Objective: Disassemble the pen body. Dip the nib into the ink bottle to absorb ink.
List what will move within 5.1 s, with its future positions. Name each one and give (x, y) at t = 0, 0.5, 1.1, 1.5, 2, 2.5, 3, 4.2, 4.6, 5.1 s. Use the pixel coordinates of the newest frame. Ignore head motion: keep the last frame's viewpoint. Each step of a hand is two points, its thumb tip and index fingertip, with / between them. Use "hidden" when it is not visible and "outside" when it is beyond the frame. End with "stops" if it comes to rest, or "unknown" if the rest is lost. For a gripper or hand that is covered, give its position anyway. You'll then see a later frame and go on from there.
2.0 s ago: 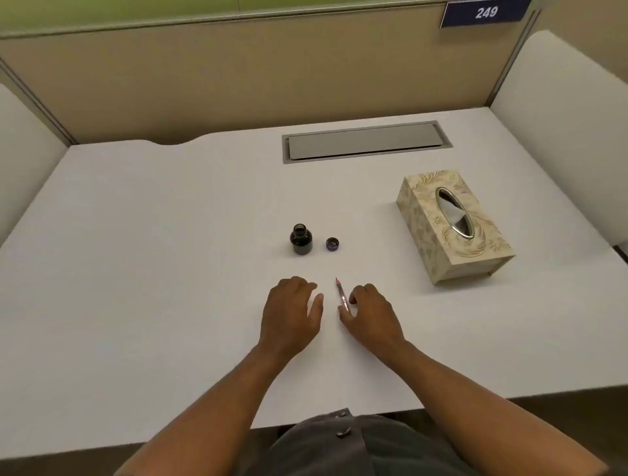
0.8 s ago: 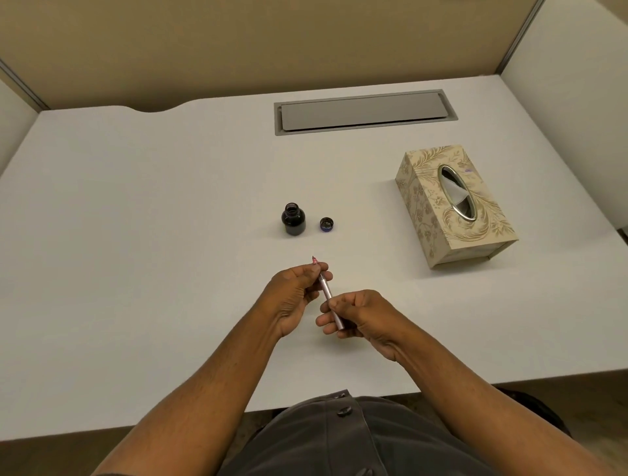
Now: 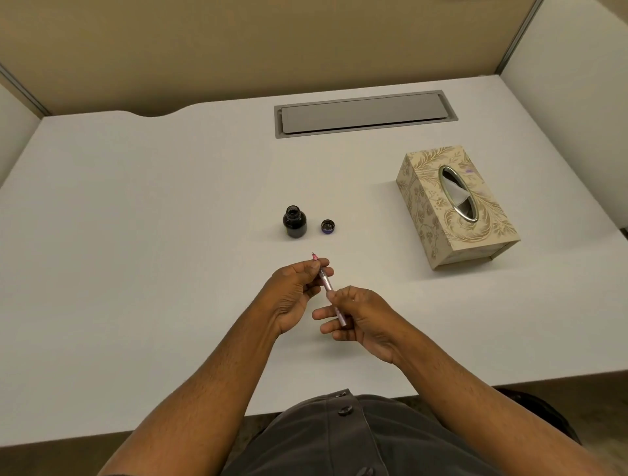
pink fountain pen nib section with red converter: (322, 272) (322, 272) (321, 271) (320, 272) (319, 272) (303, 270) (315, 285) stops
silver-pink pen barrel: (337, 308) (338, 308) (336, 310) (335, 309) (335, 316) (336, 327) (373, 273) (370, 271) (375, 285) (375, 285)
left hand: (317, 265)/(329, 262) (317, 264)/(329, 262) (317, 264)/(329, 262) (315, 264)/(327, 261) (313, 263)/(326, 260) (291, 250)/(302, 246) (305, 266)/(316, 263) (307, 265)/(319, 262) (309, 263)/(323, 261) (312, 266)/(325, 264)
right hand: (328, 286)/(323, 301) (335, 280)/(318, 297) (330, 284)/(318, 296) (334, 287)/(319, 298) (327, 294)/(320, 300) (334, 315)/(325, 328) (373, 275)/(378, 287) (359, 275)/(369, 281) (328, 313)/(317, 325) (324, 324)/(322, 329)

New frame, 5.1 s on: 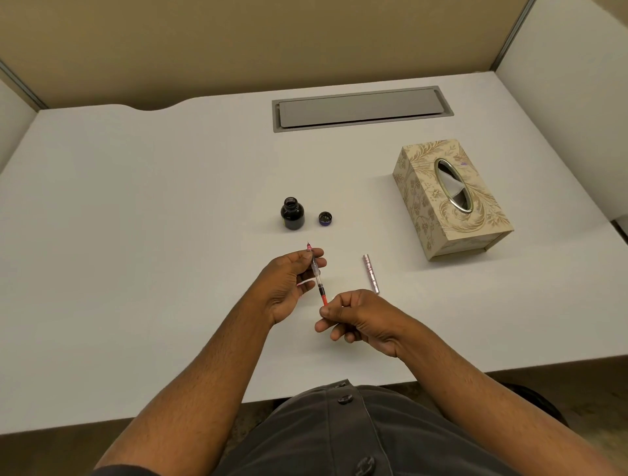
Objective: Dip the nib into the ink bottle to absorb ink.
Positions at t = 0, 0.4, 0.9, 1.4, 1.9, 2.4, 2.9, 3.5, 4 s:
right hand: (321, 311)/(319, 316) (320, 301)/(315, 312) (322, 309)/(317, 317) (327, 300)/(314, 314) (319, 304)/(316, 314) (319, 308)/(323, 315) (326, 306)/(319, 316) (324, 308)/(322, 314) (332, 303)/(317, 314)

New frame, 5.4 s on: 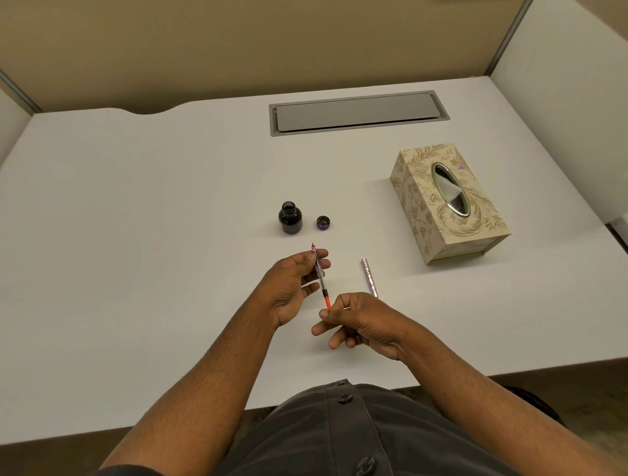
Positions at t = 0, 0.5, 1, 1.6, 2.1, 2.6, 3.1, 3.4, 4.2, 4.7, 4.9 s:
pink fountain pen nib section with red converter: (322, 279) (323, 280) (321, 266) (320, 256) (296, 179) (289, 175) (288, 180) (287, 185) (289, 193) stops
left hand: (313, 255)/(328, 254) (315, 257)/(328, 255) (306, 248)/(317, 245) (307, 270)/(310, 264) (296, 189)/(296, 186) (289, 186)/(290, 181) (287, 189)/(292, 186) (289, 193)/(292, 193) (291, 202)/(292, 200) stops
right hand: (319, 311)/(326, 319) (322, 311)/(319, 323) (332, 287)/(328, 300) (343, 234)/(342, 239) (300, 150)/(296, 152) (287, 146)/(283, 147) (284, 153)/(283, 154) (285, 164)/(283, 164) (286, 174)/(285, 176) (275, 161)/(286, 167) (271, 165)/(289, 168)

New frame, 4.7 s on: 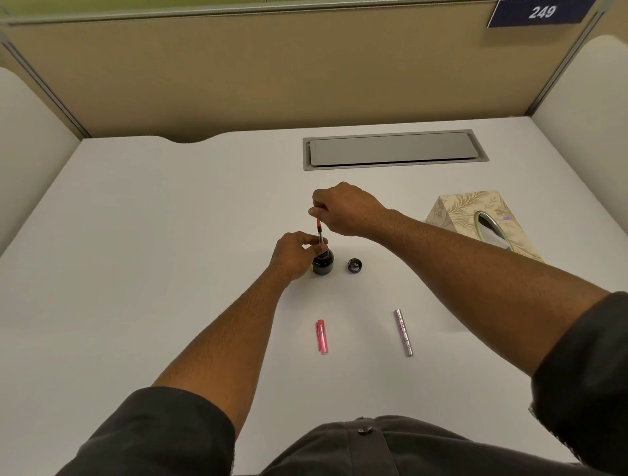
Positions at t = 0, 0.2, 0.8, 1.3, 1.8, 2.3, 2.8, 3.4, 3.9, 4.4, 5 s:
right hand: (312, 205)/(323, 211) (308, 208)/(326, 212) (312, 208)/(325, 208) (311, 205)/(331, 210) (317, 217)/(325, 214) (304, 214)/(330, 217) (317, 216)/(327, 217) (315, 214)/(326, 216) (318, 215)/(324, 214) (308, 217)/(323, 213) (308, 213)/(323, 211)

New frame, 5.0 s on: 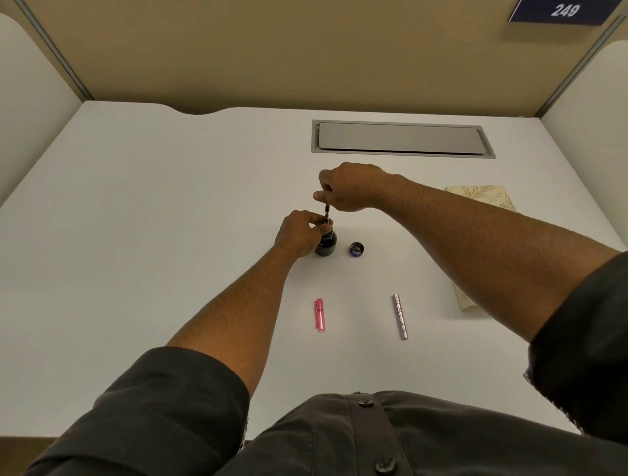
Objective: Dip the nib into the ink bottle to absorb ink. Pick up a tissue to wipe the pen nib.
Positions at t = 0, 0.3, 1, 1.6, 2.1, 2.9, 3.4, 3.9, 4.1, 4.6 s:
pink fountain pen nib section with red converter: (327, 215) (328, 215) (327, 217) (327, 215) (328, 215) (356, 232) (359, 268) (363, 299) (368, 302) (373, 291)
left hand: (329, 223)/(328, 220) (329, 223)/(329, 220) (329, 224)/(328, 221) (328, 224)/(328, 221) (329, 221)/(328, 216) (343, 229)/(352, 221) (354, 267)/(350, 274) (365, 288)/(364, 291) (371, 290)/(371, 291) (378, 278)/(376, 273)
right hand: (316, 191)/(331, 191) (325, 193)/(331, 193) (319, 195)/(330, 197) (327, 197)/(328, 195) (326, 205)/(329, 204) (364, 235)/(365, 237) (369, 285)/(365, 281) (366, 317)/(359, 314) (381, 308)/(375, 321) (502, 250)/(501, 247)

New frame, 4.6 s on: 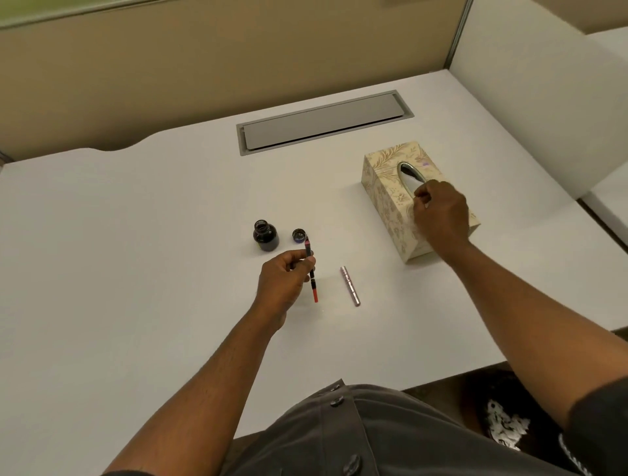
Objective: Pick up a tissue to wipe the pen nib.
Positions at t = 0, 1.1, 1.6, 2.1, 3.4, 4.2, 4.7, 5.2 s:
pink fountain pen nib section with red converter: (311, 270) (307, 267) (305, 265) (302, 265) (302, 258) (298, 257) (299, 260) (297, 267)
white tissue: (416, 186) (419, 166) (407, 180) (412, 180) (312, 248) (316, 248) (314, 243) (309, 252)
left hand: (311, 256)/(311, 252) (306, 251)/(306, 246) (304, 249)/(303, 244) (300, 250)/(300, 244) (303, 263)/(296, 261) (268, 270)/(283, 268) (303, 262)/(299, 263) (303, 270)/(298, 271)
right hand: (420, 199)/(419, 197) (436, 154)/(444, 157) (418, 182)/(424, 173) (408, 195)/(422, 194) (316, 253)/(308, 245) (324, 257)/(312, 244) (317, 250)/(312, 236) (308, 257)/(304, 251)

